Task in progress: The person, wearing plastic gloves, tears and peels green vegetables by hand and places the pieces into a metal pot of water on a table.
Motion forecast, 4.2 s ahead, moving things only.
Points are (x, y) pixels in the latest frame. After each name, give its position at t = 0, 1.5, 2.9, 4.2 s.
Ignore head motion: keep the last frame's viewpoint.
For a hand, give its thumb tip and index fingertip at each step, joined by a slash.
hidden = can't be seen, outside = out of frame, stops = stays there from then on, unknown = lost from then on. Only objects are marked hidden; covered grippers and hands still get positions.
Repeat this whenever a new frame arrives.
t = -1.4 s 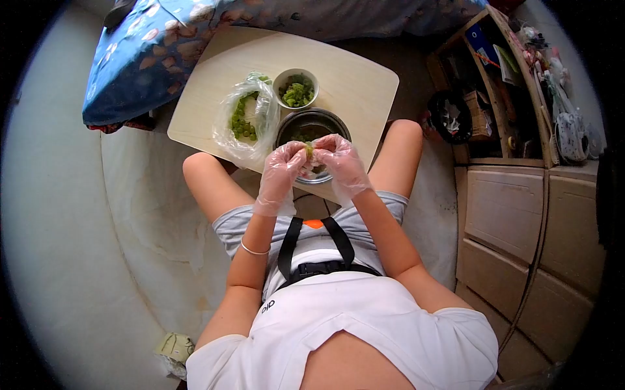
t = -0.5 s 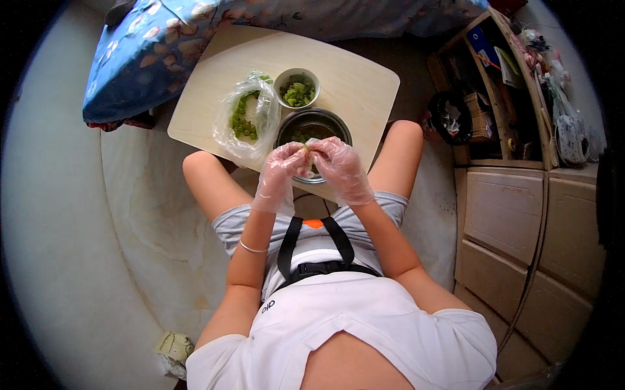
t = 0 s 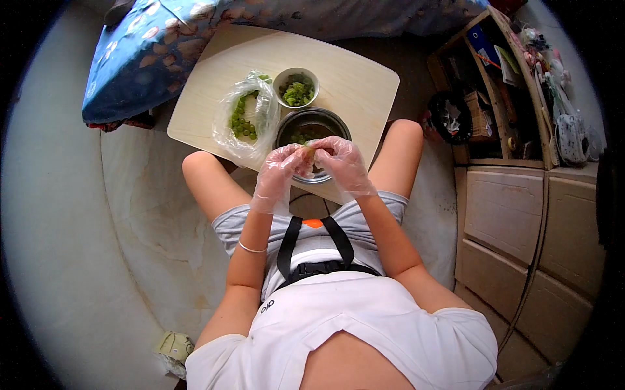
left hand: (302, 151)/(309, 155) (280, 142)/(285, 144) (243, 124)/(243, 125) (295, 141)/(298, 134)
right hand: (318, 151)/(312, 148) (336, 133)/(330, 129) (309, 89)/(302, 84) (302, 142)/(302, 129)

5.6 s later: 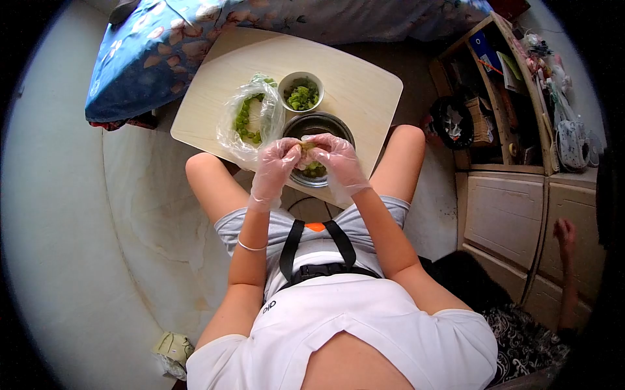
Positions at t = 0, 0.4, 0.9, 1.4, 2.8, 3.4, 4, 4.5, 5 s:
green grape: (307, 146) (312, 145) (312, 147) (310, 149) (311, 147) (310, 150) (309, 151) (332, 160) (330, 161)
left hand: (298, 147)/(304, 148) (300, 146)/(306, 145) (309, 154)/(308, 148) (301, 150)/(304, 146) (306, 153)/(303, 147) (304, 154)/(304, 153) (306, 153)/(312, 152) (292, 147)/(298, 145) (295, 89)/(293, 88)
right hand: (311, 152)/(306, 142) (316, 149)/(312, 139) (311, 152)/(315, 142) (315, 153)/(311, 144) (315, 151)/(312, 141) (316, 158)/(311, 149) (313, 155)/(311, 148) (328, 146)/(319, 142) (334, 166)/(327, 149)

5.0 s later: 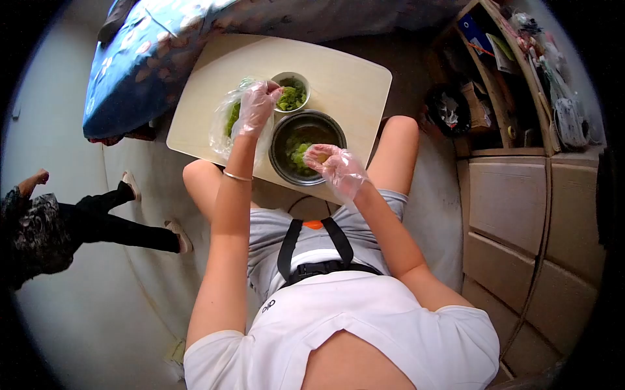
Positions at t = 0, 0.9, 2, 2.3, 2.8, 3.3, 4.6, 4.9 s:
green grape: (320, 158) (313, 155) (300, 151) (300, 151) (301, 151) (303, 160) (297, 153) (296, 150)
left hand: (280, 90)/(278, 89) (274, 94)/(275, 92) (300, 159)/(295, 152) (299, 162)/(296, 156) (301, 167)/(300, 154) (297, 165)/(298, 158) (292, 159)/(297, 163) (295, 161)/(300, 163)
right hand: (324, 163)/(316, 147) (316, 156)/(308, 147) (308, 153)/(305, 148) (307, 159)/(307, 153) (310, 166)/(299, 154) (309, 164)/(305, 156) (300, 165)/(300, 157) (302, 163)/(300, 153)

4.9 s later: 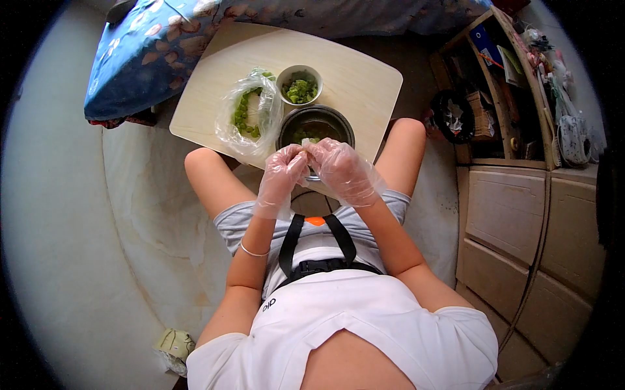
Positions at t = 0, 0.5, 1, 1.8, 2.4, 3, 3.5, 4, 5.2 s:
green grape: hidden hidden hidden hidden hidden (281, 134) (298, 133) (298, 138) (301, 143)
left hand: (305, 154)/(309, 156) (306, 154)/(310, 156) (295, 155)/(296, 151) (242, 133)/(244, 131) (264, 118)/(258, 120) (286, 142)/(282, 127) (290, 141)/(290, 130) (294, 146)/(294, 139) (291, 146)/(294, 143)
right hand: (313, 157)/(311, 147) (331, 146)/(324, 142) (331, 100)/(329, 95) (310, 83)/(307, 82) (323, 99)/(311, 97) (288, 140)/(283, 126) (302, 140)/(299, 126) (303, 146)/(299, 135) (307, 145)/(301, 137)

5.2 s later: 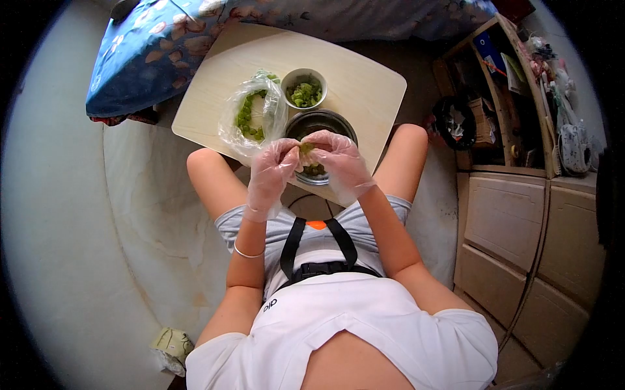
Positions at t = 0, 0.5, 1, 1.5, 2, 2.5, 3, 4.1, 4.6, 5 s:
green grape: (306, 148) (312, 144) (312, 147) (313, 148) (310, 149) (318, 144) (310, 150) (313, 153) (313, 150) (318, 149)
right hand: (312, 151)/(306, 142) (315, 149)/(310, 137) (316, 152)/(314, 141) (315, 155)/(313, 145) (314, 156)/(312, 144) (327, 145)/(317, 134) (314, 157)/(313, 145) (319, 158)/(316, 149) (315, 157)/(311, 148) (327, 149)/(321, 141)

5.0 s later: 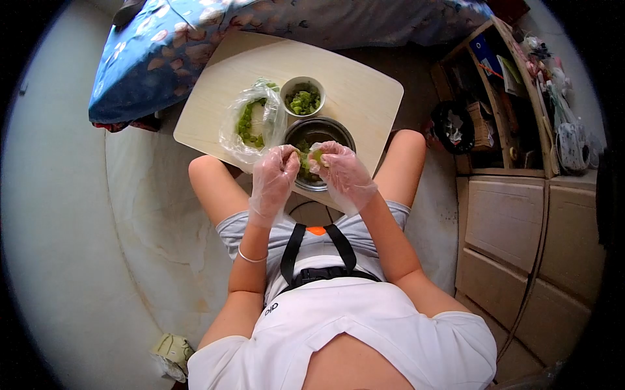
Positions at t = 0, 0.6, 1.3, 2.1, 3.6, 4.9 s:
green grape: (316, 155) (313, 153) (314, 158) (314, 157) (318, 161) (331, 176)
left hand: (295, 158)/(294, 153) (306, 161)/(307, 153) (307, 163)/(306, 157) (308, 162)/(310, 163) (312, 169)/(312, 161) (289, 128)/(292, 122)
right hand: (325, 155)/(319, 147) (318, 158)/(318, 150) (320, 160)/(316, 154) (323, 157)/(316, 149) (322, 164)/(323, 157) (340, 172)/(333, 165)

